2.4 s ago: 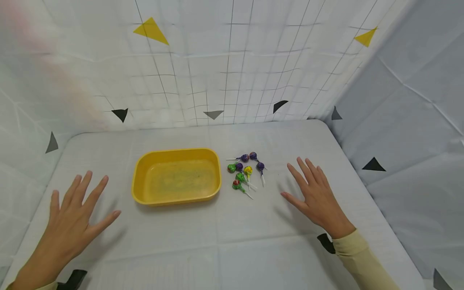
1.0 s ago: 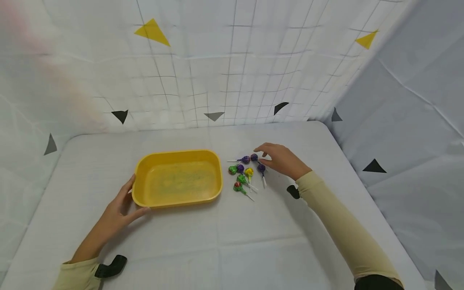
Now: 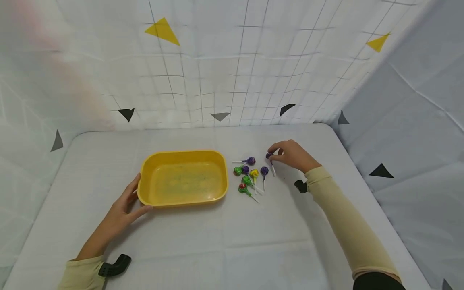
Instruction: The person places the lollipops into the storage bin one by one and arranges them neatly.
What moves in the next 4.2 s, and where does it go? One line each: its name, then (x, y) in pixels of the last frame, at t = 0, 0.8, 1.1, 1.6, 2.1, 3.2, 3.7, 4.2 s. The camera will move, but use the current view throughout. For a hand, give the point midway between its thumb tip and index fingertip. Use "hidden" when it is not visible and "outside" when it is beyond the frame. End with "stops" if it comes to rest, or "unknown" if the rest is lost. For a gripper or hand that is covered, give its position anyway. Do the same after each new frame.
purple lollipop: (270, 159) (237, 156) (214, 157) (184, 162) (164, 170) (152, 179) stops
right hand: (273, 157) (242, 155) (219, 156) (190, 162) (170, 167) (155, 176) stops

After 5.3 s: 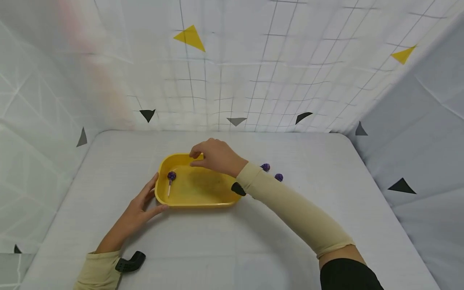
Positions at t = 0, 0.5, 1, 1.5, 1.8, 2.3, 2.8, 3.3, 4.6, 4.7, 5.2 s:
purple lollipop: (279, 177) (279, 177) (279, 177) (279, 177) (279, 179) (279, 179) (278, 177) (269, 171) (226, 161) (223, 162) (209, 164)
right hand: (195, 163) (235, 159) (267, 166) (282, 176) (283, 179) (283, 178) (282, 176) (272, 168) (229, 161) (227, 161) (212, 163)

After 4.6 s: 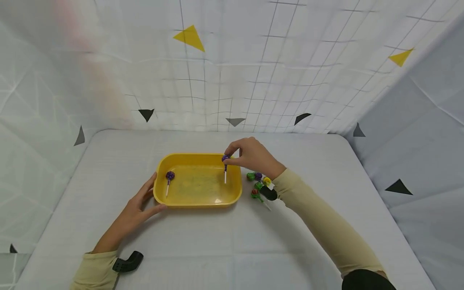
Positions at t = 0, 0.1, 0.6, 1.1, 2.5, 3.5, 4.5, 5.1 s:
purple lollipop: (225, 161) (222, 162) (208, 164) (196, 168) (179, 177) stops
right hand: (228, 161) (225, 161) (211, 164) (200, 166) (181, 176) (180, 177) (181, 176) (184, 174)

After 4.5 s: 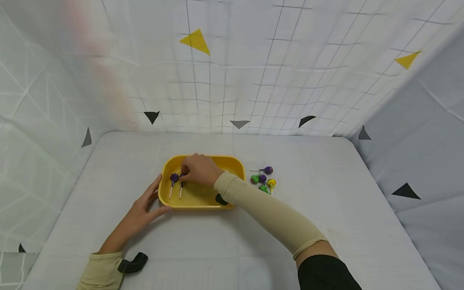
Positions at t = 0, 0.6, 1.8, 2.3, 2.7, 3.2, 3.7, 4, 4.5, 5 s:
right hand: (185, 178) (189, 175) (218, 164) (242, 160) (259, 165) (266, 177) (265, 181) (265, 181) (266, 180) (267, 175)

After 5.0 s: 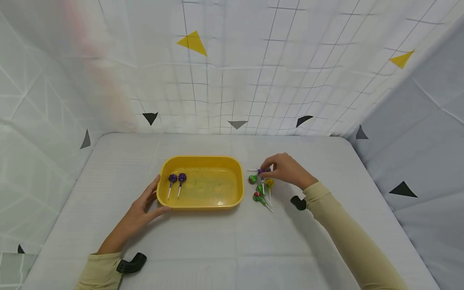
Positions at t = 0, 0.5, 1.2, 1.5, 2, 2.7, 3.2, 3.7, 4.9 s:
purple lollipop: (261, 175) (257, 173) (243, 168) (236, 167) (223, 169) (209, 170) (200, 172) (193, 174) (190, 179)
right hand: (264, 175) (261, 172) (247, 168) (239, 167) (226, 168) (213, 170) (204, 171) (196, 172) (193, 179)

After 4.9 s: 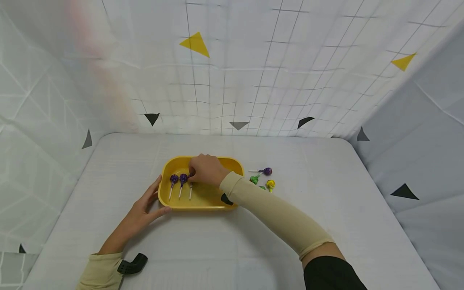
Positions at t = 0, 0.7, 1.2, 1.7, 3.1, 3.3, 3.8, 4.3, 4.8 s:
right hand: (194, 180) (195, 180) (195, 180) (198, 171) (266, 161) (273, 165) (272, 172) (271, 168) (270, 166)

